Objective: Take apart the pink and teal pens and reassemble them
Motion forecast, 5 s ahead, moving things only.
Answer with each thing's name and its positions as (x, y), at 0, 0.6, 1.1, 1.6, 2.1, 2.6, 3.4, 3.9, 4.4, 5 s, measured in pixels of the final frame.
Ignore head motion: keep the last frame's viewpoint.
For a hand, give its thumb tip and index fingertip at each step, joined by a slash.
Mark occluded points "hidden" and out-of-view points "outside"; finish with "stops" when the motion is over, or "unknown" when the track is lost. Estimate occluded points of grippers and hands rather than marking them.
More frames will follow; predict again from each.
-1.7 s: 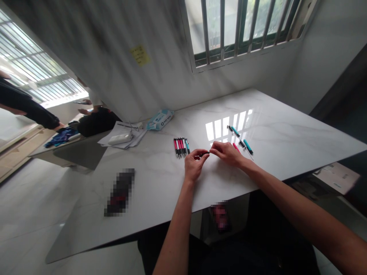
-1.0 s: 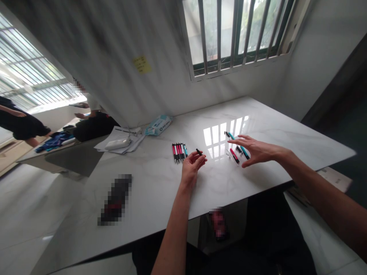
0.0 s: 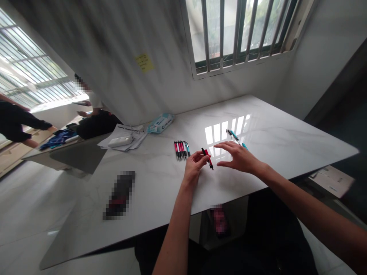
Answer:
right hand: (219, 163)/(214, 148) (231, 154)/(230, 155) (223, 150)/(225, 150) (212, 148)/(214, 146) (211, 152)/(213, 152) (215, 153)/(212, 152) (232, 151)/(231, 152) (231, 153)/(230, 153) (227, 152)/(225, 153) (234, 152)/(232, 150)

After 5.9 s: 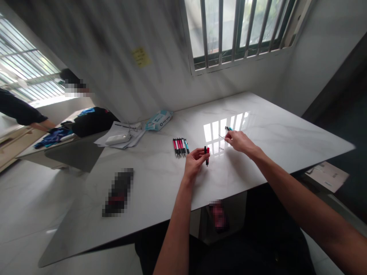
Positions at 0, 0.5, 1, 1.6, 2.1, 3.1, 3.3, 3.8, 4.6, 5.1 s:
pink pen barrel: (208, 156) (208, 156) (206, 154) (195, 151) (196, 152) (202, 152) (203, 153) (195, 152) (194, 152) (200, 154)
black pen grip tip: (205, 150) (206, 151) (204, 149) (197, 148) (198, 150) (204, 149) (207, 150) (214, 136) (216, 141) (212, 148)
thin ink refill: (224, 137) (214, 135) (207, 142) (203, 141) (206, 143) (211, 143) (209, 143) (206, 145) (204, 147) hidden
left hand: (211, 155)/(208, 151) (212, 155)/(209, 152) (209, 153)/(207, 150) (199, 150)/(198, 147) (198, 151)/(199, 148) (206, 152)/(205, 149) (209, 153)/(207, 150) (197, 153)/(199, 150) (195, 154)/(197, 151) (200, 154)/(203, 152)
right hand: (225, 139)/(224, 140) (213, 133)/(211, 133) (218, 147)/(218, 144) (214, 141)/(212, 141) (217, 136)/(215, 134) (210, 151)/(208, 145) (208, 153)/(207, 150) (215, 138)/(211, 136) (216, 144)/(212, 143) (211, 151)/(209, 149)

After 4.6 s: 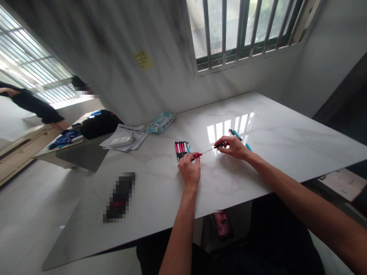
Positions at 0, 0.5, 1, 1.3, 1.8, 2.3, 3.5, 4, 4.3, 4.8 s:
pink pen barrel: (197, 156) (202, 158) (204, 158) (205, 158) (205, 158) stops
black pen grip tip: (220, 145) (215, 153) (214, 155) (214, 153) (214, 154) (213, 154) (212, 154) (213, 153) (213, 154) (212, 156)
left hand: (197, 158)/(200, 155) (203, 158)/(206, 157) (206, 159)/(208, 157) (205, 159)/(208, 158) (205, 159)/(208, 157) (206, 159)/(208, 158) (206, 160)/(208, 157) (205, 160)/(207, 157) (206, 160)/(207, 158) (191, 157)/(191, 150)
right hand: (219, 149)/(215, 147) (214, 155)/(212, 154) (215, 156)/(212, 153) (218, 155)/(215, 155) (215, 152)/(213, 154) (215, 153)/(215, 156) (213, 155)/(214, 154) (212, 155)/(213, 154) (212, 154)/(215, 157) (210, 158)/(209, 157)

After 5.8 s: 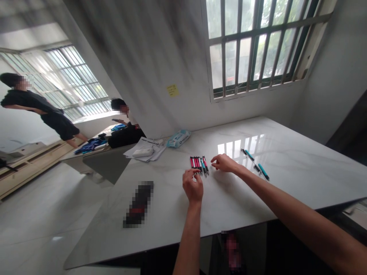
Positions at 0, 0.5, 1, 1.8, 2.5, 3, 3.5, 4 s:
black pen grip tip: (244, 151) (244, 151) (246, 149) (217, 160) (220, 161) stops
left hand: (195, 176)/(200, 172) (198, 176)/(204, 174) (201, 174)/(207, 172) (222, 164)/(217, 162) (219, 164)/(218, 163) stops
right hand: (213, 164)/(211, 164) (249, 148)/(241, 140) (249, 153)/(240, 145) (225, 162)/(218, 153) (240, 144)/(237, 144) (239, 146)/(237, 146) (226, 161)/(224, 158) (225, 160)/(224, 160)

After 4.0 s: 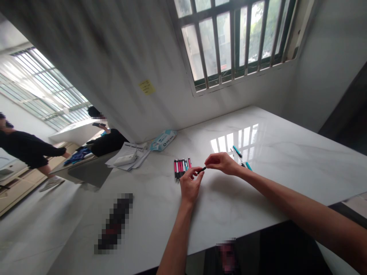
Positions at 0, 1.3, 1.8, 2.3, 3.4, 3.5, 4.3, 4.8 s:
teal pen barrel: (237, 152) hidden (229, 149) (207, 174) (204, 171) stops
right hand: (206, 167)/(206, 165) (224, 146)/(224, 147) (227, 148)/(225, 144) (207, 167)/(206, 163) (210, 165)/(209, 164) (210, 166)/(209, 165) (227, 154)/(227, 152) (237, 147)/(237, 148)

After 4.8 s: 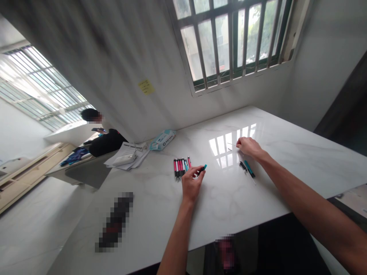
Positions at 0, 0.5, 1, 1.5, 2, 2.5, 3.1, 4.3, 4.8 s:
black pen grip tip: (199, 171) (202, 170) (202, 171) (203, 170) (199, 168) (197, 169) (199, 169) (218, 148) (217, 154)
thin ink refill: (233, 144) (212, 153) (211, 153) (210, 154) (204, 157) (207, 160) (209, 159) (206, 158) (206, 161)
left hand: (205, 171)/(205, 167) (207, 172)/(207, 168) (207, 171)/(207, 168) (207, 171)/(206, 167) (203, 169)/(202, 164) (200, 170)/(202, 167) (202, 170)/(203, 167) (199, 170)/(200, 166) (196, 170)/(198, 166)
right hand: (235, 146)/(236, 147) (212, 156)/(212, 155) (212, 156)/(211, 155) (211, 158)/(210, 157) (221, 151)/(220, 150) (222, 149)/(220, 149) (215, 154)/(214, 150) (216, 147)/(214, 145) (217, 157)/(211, 153)

